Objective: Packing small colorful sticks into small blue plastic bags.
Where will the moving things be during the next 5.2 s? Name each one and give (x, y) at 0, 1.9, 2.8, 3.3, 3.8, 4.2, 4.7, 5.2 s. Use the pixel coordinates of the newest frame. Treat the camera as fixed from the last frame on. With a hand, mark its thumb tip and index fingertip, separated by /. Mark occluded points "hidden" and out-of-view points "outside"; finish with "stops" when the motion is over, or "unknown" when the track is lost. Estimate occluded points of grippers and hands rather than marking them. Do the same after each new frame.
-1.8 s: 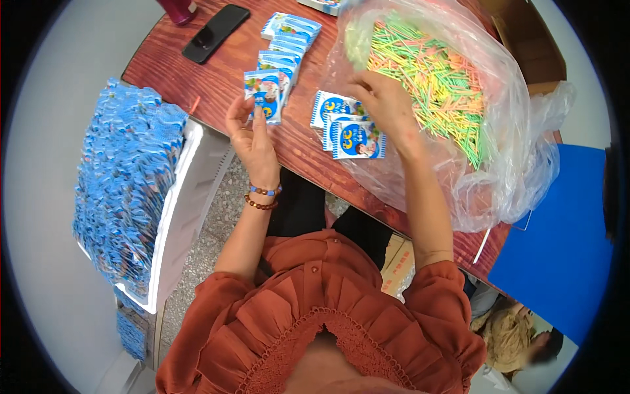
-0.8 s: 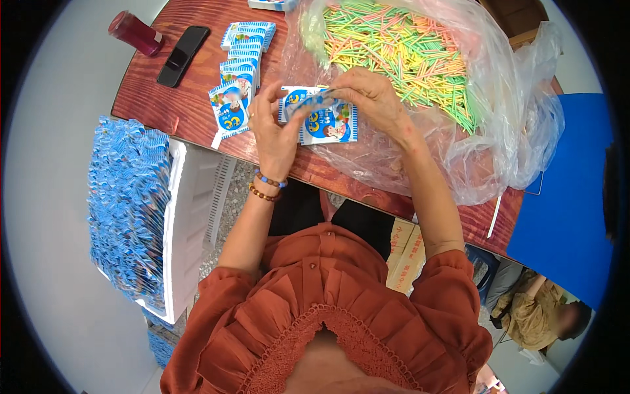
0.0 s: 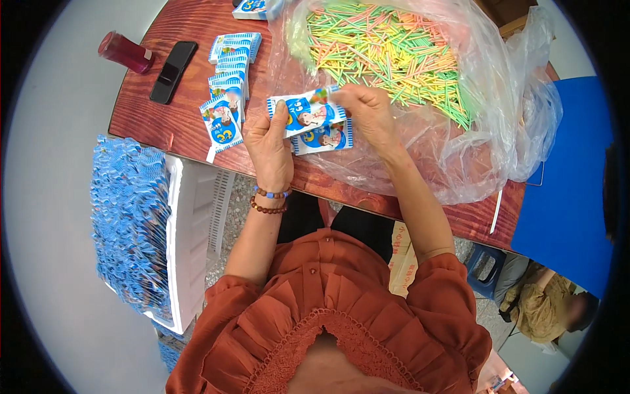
small blue and white plastic bag: (305, 111) (286, 101) (307, 90) (309, 87) (310, 82) (310, 72) (267, 86) (229, 130)
bunch of colorful sticks: hidden (369, 6) (388, 58) (368, 64) (367, 60) (338, 56) hidden hidden
left hand: (279, 106)/(286, 104) (259, 104)/(275, 103) (275, 93)/(294, 94) (280, 91)/(295, 92) (284, 88)/(296, 84) (290, 81)/(304, 69) (251, 101)/(252, 88) (208, 120)/(203, 109)
right hand: (332, 100)/(328, 98) (362, 4)/(354, 13) (394, 48)/(380, 41) (366, 54)/(352, 45) (353, 57)/(340, 47) (353, 36)/(331, 18) (284, 81)/(279, 68) (234, 125)/(239, 121)

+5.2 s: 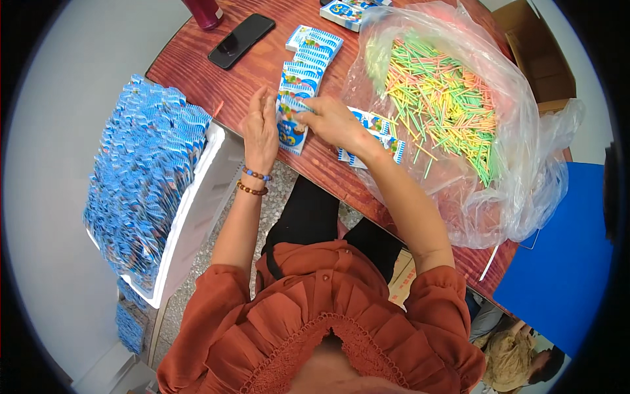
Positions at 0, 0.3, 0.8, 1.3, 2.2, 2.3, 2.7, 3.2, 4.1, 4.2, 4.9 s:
small blue and white plastic bag: (380, 151) (380, 151) (380, 151) (371, 133) (377, 132) (374, 133) (369, 132) (375, 135) (363, 128) (364, 127) (374, 127)
left hand: (272, 100)/(267, 88) (292, 103)/(277, 86) (291, 109)/(268, 87) (358, 137)/(346, 131) (364, 120)/(367, 118) (359, 119)/(363, 120) (347, 115)/(359, 121) (354, 118)/(366, 122) (345, 117)/(358, 119) (345, 116)/(358, 119) (358, 114)/(370, 120)
right hand: (298, 115)/(299, 113) (319, 90)/(328, 83) (410, 112)/(418, 102) (392, 129)/(395, 131) (396, 133)/(393, 134) (394, 134)/(390, 135) (422, 137)/(415, 134) (405, 160)/(400, 150) (475, 112)/(474, 106) (477, 111)/(476, 107) (478, 104)/(472, 103)

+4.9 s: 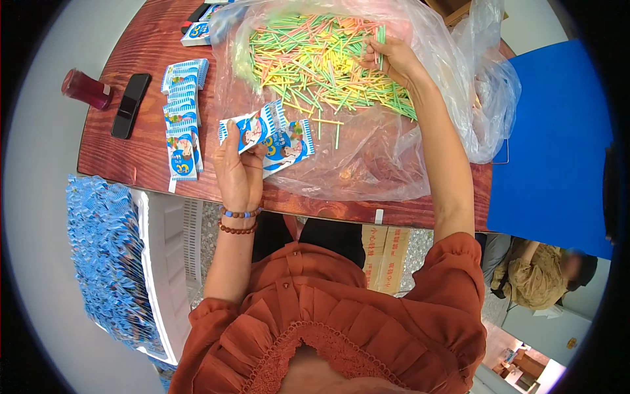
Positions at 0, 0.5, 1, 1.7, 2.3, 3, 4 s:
small blue and white plastic bag: (251, 129) (259, 124) (252, 127) (239, 121) (238, 121) (248, 122) (201, 121)
bunch of green and pink sticks: (380, 47) (336, 72) (281, 109) hidden hidden hidden hidden
left hand: (228, 126)/(244, 124) (237, 119)/(255, 121) (228, 125)/(249, 117) (214, 129)/(233, 122) (213, 129)/(231, 123) (221, 127)/(241, 118) (179, 136)/(187, 120)
right hand: (369, 44)/(363, 46) (338, 60)/(322, 61) (293, 98)/(274, 82) (320, 101)/(327, 100) (317, 94)/(325, 92) (283, 82)/(289, 86) (222, 123)/(220, 120)

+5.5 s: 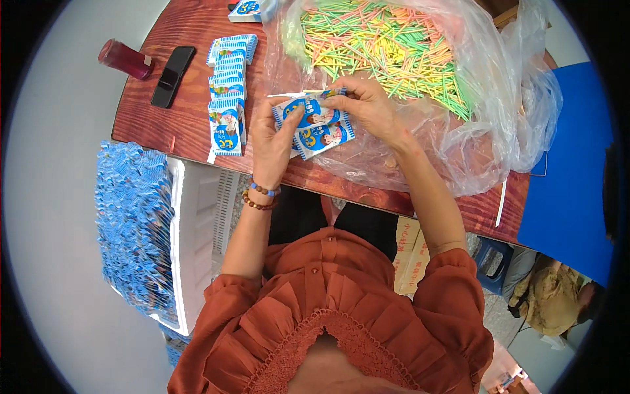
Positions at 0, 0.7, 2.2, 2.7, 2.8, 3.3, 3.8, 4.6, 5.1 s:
small blue and white plastic bag: (308, 110) (300, 116) (285, 113) (282, 116) (283, 116) (285, 115) (284, 113) (288, 98) (301, 89)
bunch of yellow and pink sticks: hidden hidden hidden hidden hidden hidden hidden (370, 14) (381, 47)
left hand: (302, 111)/(298, 108) (284, 109)/(286, 106) (256, 112)/(273, 111) (249, 114)/(264, 112) (251, 114)/(266, 111) (254, 113)/(266, 110) (255, 113)/(266, 110) (261, 100)/(276, 95) (272, 90)/(290, 86)
right hand: (327, 102)/(327, 103) (321, 109)/(320, 107) (337, 74)/(326, 65) (325, 50)/(334, 44) (327, 50)/(332, 44) (327, 47)/(335, 44) (320, 44)/(332, 40) (368, 7)/(354, 4) (374, 44)/(359, 31)

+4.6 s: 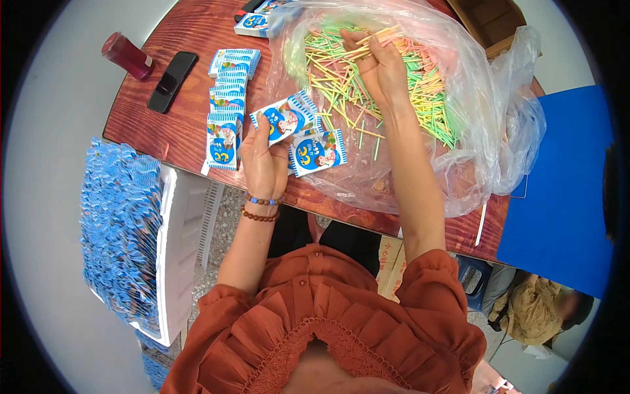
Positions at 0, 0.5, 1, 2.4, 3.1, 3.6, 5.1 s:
small blue and white plastic bag: (285, 117) (301, 111) (302, 115) (279, 95) (241, 113) (219, 145) (218, 151)
small blue and white plastic bag: (318, 152) (318, 152) (318, 152) (318, 152) (318, 152) (318, 152) (300, 127)
bunch of yellow and pink sticks: (372, 43) (385, 81) (358, 97) hidden hidden hidden hidden
left hand: (262, 118)/(276, 115) (274, 110)/(291, 107) (281, 111)/(298, 107) (254, 102)/(272, 88) (222, 128)/(226, 114) (240, 156)/(210, 142) (294, 123)/(287, 119)
right hand: (371, 36)/(358, 32) (379, 78)/(367, 64) (348, 94)/(336, 81) (305, 64)/(299, 56) (260, 107)/(255, 105) (288, 113)/(295, 110) (323, 114)/(323, 114)

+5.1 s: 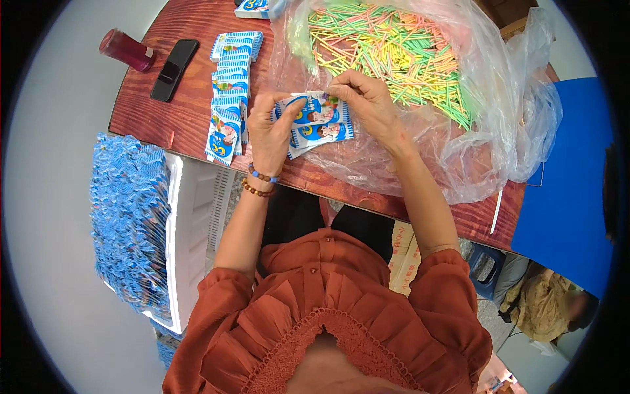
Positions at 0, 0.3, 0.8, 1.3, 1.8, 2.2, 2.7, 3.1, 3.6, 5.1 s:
left hand: (300, 104)/(293, 100) (293, 100)/(295, 99) (284, 97)/(286, 98) (282, 99)/(291, 101) (279, 97)/(298, 101) (273, 103)/(288, 108) (271, 112)/(284, 112) (275, 113)/(288, 111) stops
right hand: (331, 94)/(330, 94) (321, 100)/(320, 97) (317, 98)/(314, 99) (325, 92)/(321, 103) (328, 124)/(319, 100) (349, 74)/(341, 73) (366, 54)/(386, 58) (367, 57)/(376, 59) (383, 54)/(384, 54) (391, 42)/(385, 49)

